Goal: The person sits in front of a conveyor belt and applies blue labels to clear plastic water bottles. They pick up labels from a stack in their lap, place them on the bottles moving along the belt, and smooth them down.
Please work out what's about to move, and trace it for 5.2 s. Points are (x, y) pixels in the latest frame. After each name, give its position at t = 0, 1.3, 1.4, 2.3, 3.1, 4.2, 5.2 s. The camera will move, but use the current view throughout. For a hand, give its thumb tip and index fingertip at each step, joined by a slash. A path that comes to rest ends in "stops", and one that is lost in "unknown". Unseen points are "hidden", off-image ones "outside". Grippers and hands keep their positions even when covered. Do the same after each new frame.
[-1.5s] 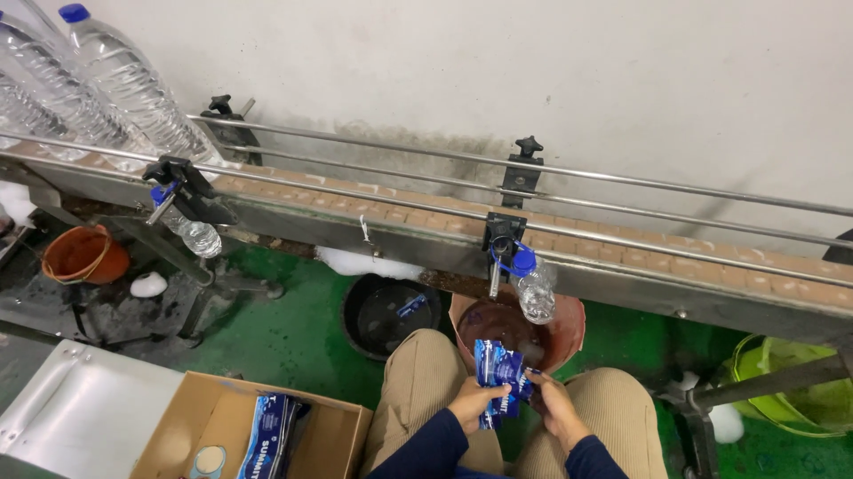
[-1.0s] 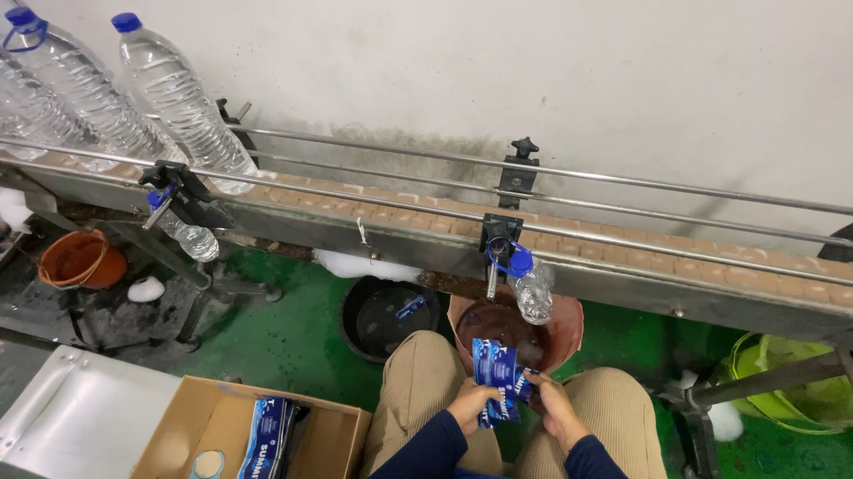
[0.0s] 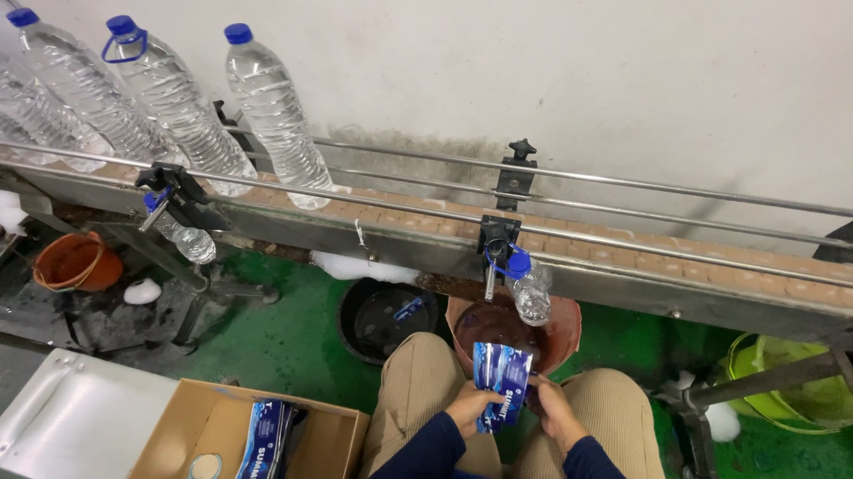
stack of blue labels: (500, 385) (451, 364) (441, 363) (442, 313) (471, 335) (486, 314) (515, 309)
blue sleeve label: hidden (425, 21) (405, 16) outside stops
blue sleeve label: hidden hidden hidden hidden (532, 39) outside outside
left hand: (507, 399)/(508, 385) (461, 368)/(455, 354) (450, 368)/(441, 354) (462, 315)/(451, 295) (484, 332)/(490, 320) (502, 314)/(492, 301) (530, 314)/(541, 320)
right hand: (526, 380)/(520, 376) (442, 58)/(446, 54) (429, 55)/(442, 50) (492, 221)/(559, 168) (508, 112)/(522, 35) (514, 319)/(507, 302) (656, 207)/(652, 222)

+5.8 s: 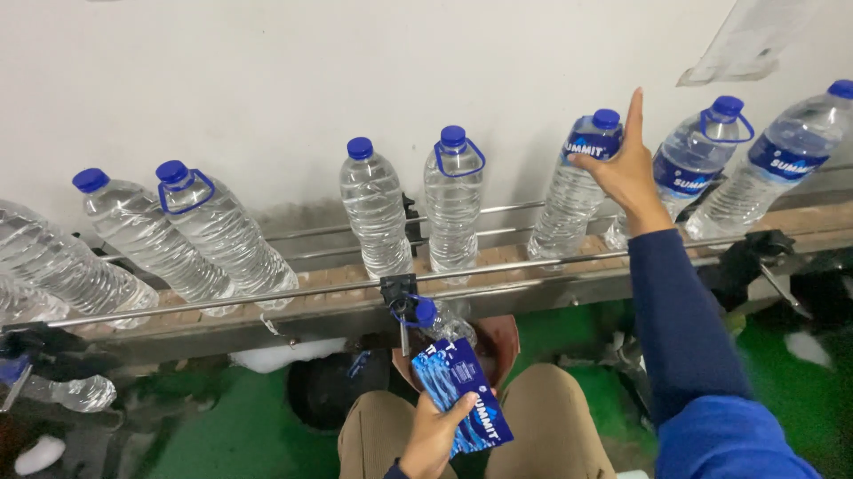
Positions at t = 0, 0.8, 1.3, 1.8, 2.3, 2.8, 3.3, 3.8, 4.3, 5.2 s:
stack of blue labels: (461, 394) (466, 390) (441, 351) (471, 391) (468, 381) (447, 359) (462, 388) (458, 384) (381, 374) (448, 381)
blue sleeve label: (590, 144) (675, 164) (771, 148) (771, 148) (771, 148) (771, 148) hidden hidden hidden hidden
blue sleeve label: hidden hidden (526, 348) (590, 134) (639, 167) (729, 157) (729, 157) (729, 157) (729, 157) hidden
blue sleeve label: hidden hidden hidden hidden hidden (527, 313) (548, 142) (601, 169) (747, 143) (747, 143)
blue sleeve label: hidden hidden hidden hidden hidden hidden hidden hidden (414, 375) (531, 142)
left hand: (474, 389)/(464, 373) (479, 386)/(453, 362) (469, 363)/(459, 344) (485, 384)/(483, 373) (482, 376)/(468, 364) (463, 355)/(474, 351) (476, 382)/(482, 375) (474, 379)/(455, 356) (418, 362)/(404, 347) (456, 378)/(452, 362)
right hand: (571, 159)/(644, 87) (627, 198)/(729, 164) (535, 350)/(531, 353) (568, 130)/(610, 83) (596, 187)/(701, 152) (526, 300)/(514, 300) (524, 149)/(567, 88) (560, 195)/(655, 145) (437, 406)/(424, 385) (522, 163)/(588, 91)

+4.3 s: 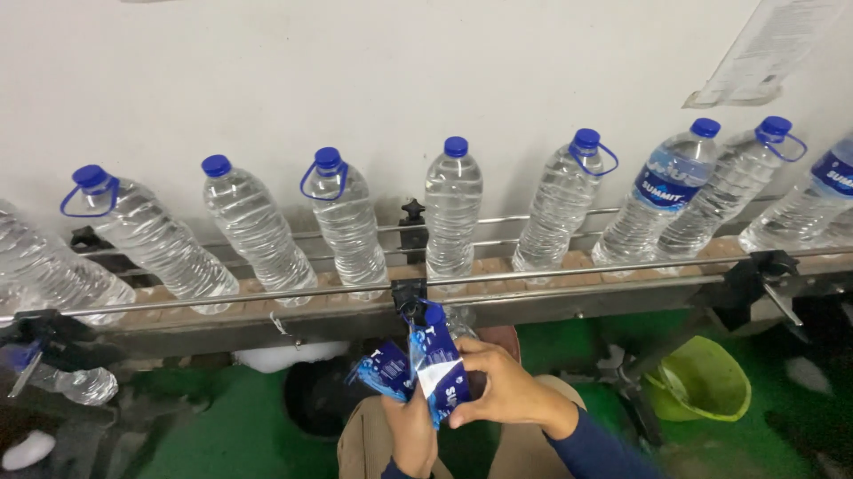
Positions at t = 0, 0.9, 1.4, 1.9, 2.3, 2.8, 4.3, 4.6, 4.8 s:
stack of blue labels: (389, 375) (454, 386) (443, 379) (442, 388) (448, 386) (438, 389) hidden hidden hidden
stack of blue labels: hidden hidden hidden hidden hidden hidden hidden outside (312, 473)
blue sleeve label: (440, 366) (554, 154) (663, 186) (663, 186) (663, 186) (663, 186) hidden hidden hidden
blue sleeve label: hidden hidden hidden (513, 138) (523, 163) (703, 185) (703, 185) (703, 185) hidden
blue sleeve label: hidden hidden hidden hidden hidden hidden (497, 198) (520, 202) (520, 202)
left hand: (426, 364)/(412, 350) (463, 382)/(458, 368) (457, 373)/(443, 358) (442, 377)/(471, 379) (446, 382)/(458, 370) (442, 382)/(434, 400) unknown
right hand: (448, 406)/(434, 386) (537, 176)/(604, 110) (493, 317)/(529, 262) (492, 158)/(501, 167) (502, 179)/(562, 110) (459, 342)/(480, 287) (486, 225)/(564, 164) (425, 350)/(449, 290) (386, 416)/(382, 360)

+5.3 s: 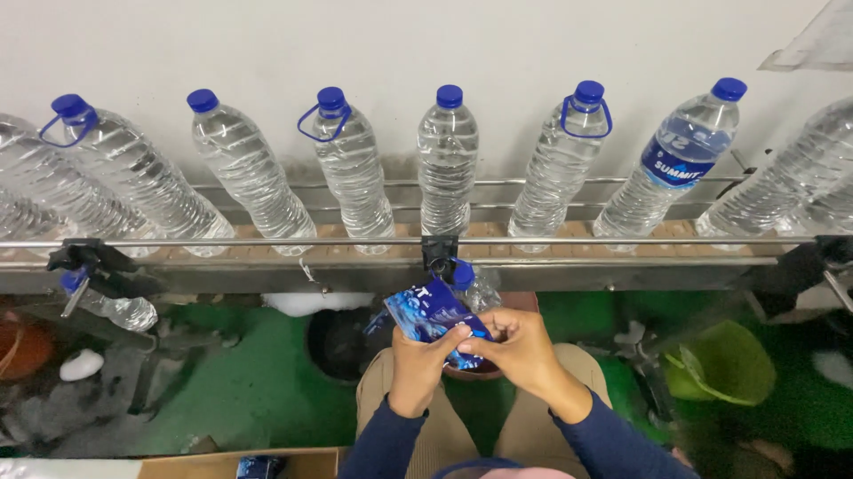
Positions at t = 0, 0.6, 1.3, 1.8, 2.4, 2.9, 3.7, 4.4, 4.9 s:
stack of blue labels: (437, 323) (473, 347) (464, 356) (441, 347) (478, 372) (488, 376) (480, 361) (488, 375) (486, 367)
blue sleeve label: hidden (601, 73) (630, 142) (821, 129) (821, 129) (821, 129) (821, 129) hidden hidden
blue sleeve label: hidden hidden hidden (498, 343) (584, 82) (651, 91) outside stops
blue sleeve label: hidden hidden hidden hidden hidden hidden hidden (630, 85) (655, 115)
left hand: (465, 325)/(453, 315) (475, 345)/(498, 340) (484, 351)/(470, 328) (467, 343)/(445, 322) (488, 360)/(505, 354) (498, 368)/(499, 352) (496, 364)/(474, 335) (489, 367)/(507, 357) (499, 359)/(486, 345)
right hand: (459, 344)/(465, 335) (554, 97)/(581, 116) (580, 165)/(686, 126) (501, 336)/(482, 323) (535, 86)/(554, 72) (579, 136)/(662, 40) (614, 192)/(746, 166) (602, 88)/(623, 79) (614, 132)/(744, 83)

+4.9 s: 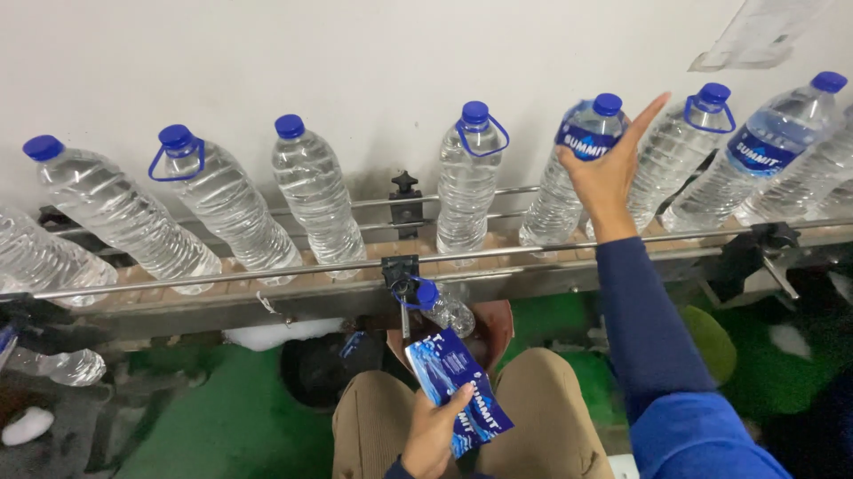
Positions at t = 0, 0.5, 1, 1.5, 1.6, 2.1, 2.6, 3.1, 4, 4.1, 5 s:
stack of blue labels: (457, 389) (430, 370) (434, 389) (436, 390) (436, 388) (382, 376) (440, 394) (437, 388) (431, 388) (446, 392) (445, 395)
blue sleeve label: (586, 136) (701, 156) (701, 156) (701, 156) (701, 156) (701, 156) hidden hidden hidden hidden hidden
blue sleeve label: hidden hidden (456, 122) (479, 135) (495, 157) (605, 175) (605, 175) (605, 175) (605, 175) (605, 175) hidden
blue sleeve label: hidden hidden hidden hidden hidden (425, 373) (450, 115) (505, 163) (605, 162) stops
blue sleeve label: hidden hidden hidden hidden hidden hidden hidden hidden (440, 195) (427, 129) (500, 133)
left hand: (469, 380)/(457, 365) (451, 367)/(433, 349) (433, 381)/(453, 367) (449, 384)/(442, 368) (452, 385)/(443, 368) (415, 366)/(400, 355) (442, 384)/(460, 369) (451, 380)/(437, 365) (428, 378)/(449, 362) (446, 384)/(466, 370) (453, 382)/(443, 372)
right hand: (558, 146)/(668, 96) (451, 390)/(446, 323) (459, 133)/(460, 127) (476, 148)/(553, 71) (488, 171)/(573, 103) (431, 379)/(436, 375) (437, 107)/(448, 95) (476, 184)/(566, 126) (471, 173)/(472, 182) (431, 113)/(434, 121) (508, 156)/(523, 84)

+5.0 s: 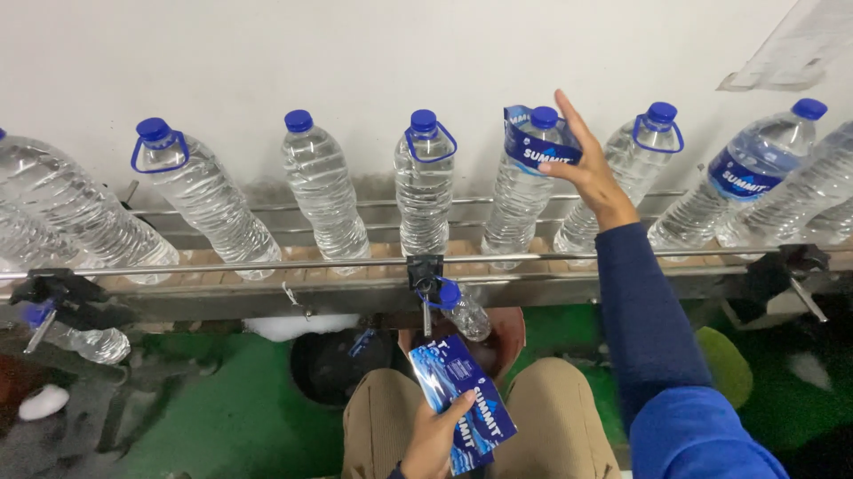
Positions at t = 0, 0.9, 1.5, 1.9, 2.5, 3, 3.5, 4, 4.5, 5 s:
stack of blue labels: (461, 398) (402, 374) (462, 403) (459, 395) (461, 392) (455, 388) (432, 371) (481, 402) (471, 391) (411, 374)
blue sleeve label: (538, 141) (734, 165) (734, 165) (734, 165) (734, 165) (734, 165) hidden hidden hidden hidden
blue sleeve label: hidden (473, 375) (492, 133) (568, 148) (626, 161) (685, 169) (820, 160) stops
blue sleeve label: hidden hidden hidden hidden hidden hidden (517, 358) (558, 131) (616, 170) (674, 172)
left hand: (470, 386)/(459, 375) (430, 367)/(418, 351) (473, 390)/(482, 385) (471, 384)/(458, 367) (472, 381)/(458, 377) (472, 383)/(448, 371) (466, 368)/(457, 361) (491, 392)/(495, 380) (488, 391)/(469, 374) (446, 374)/(424, 349)
right hand: (538, 165)/(557, 95) (473, 393)/(473, 383) (473, 131)/(502, 78) (550, 154)/(642, 119) (601, 182)/(674, 155) (643, 181)/(757, 163) (532, 371)/(520, 375) (528, 139)/(560, 84) (573, 188)/(676, 150) (517, 391)/(503, 384)

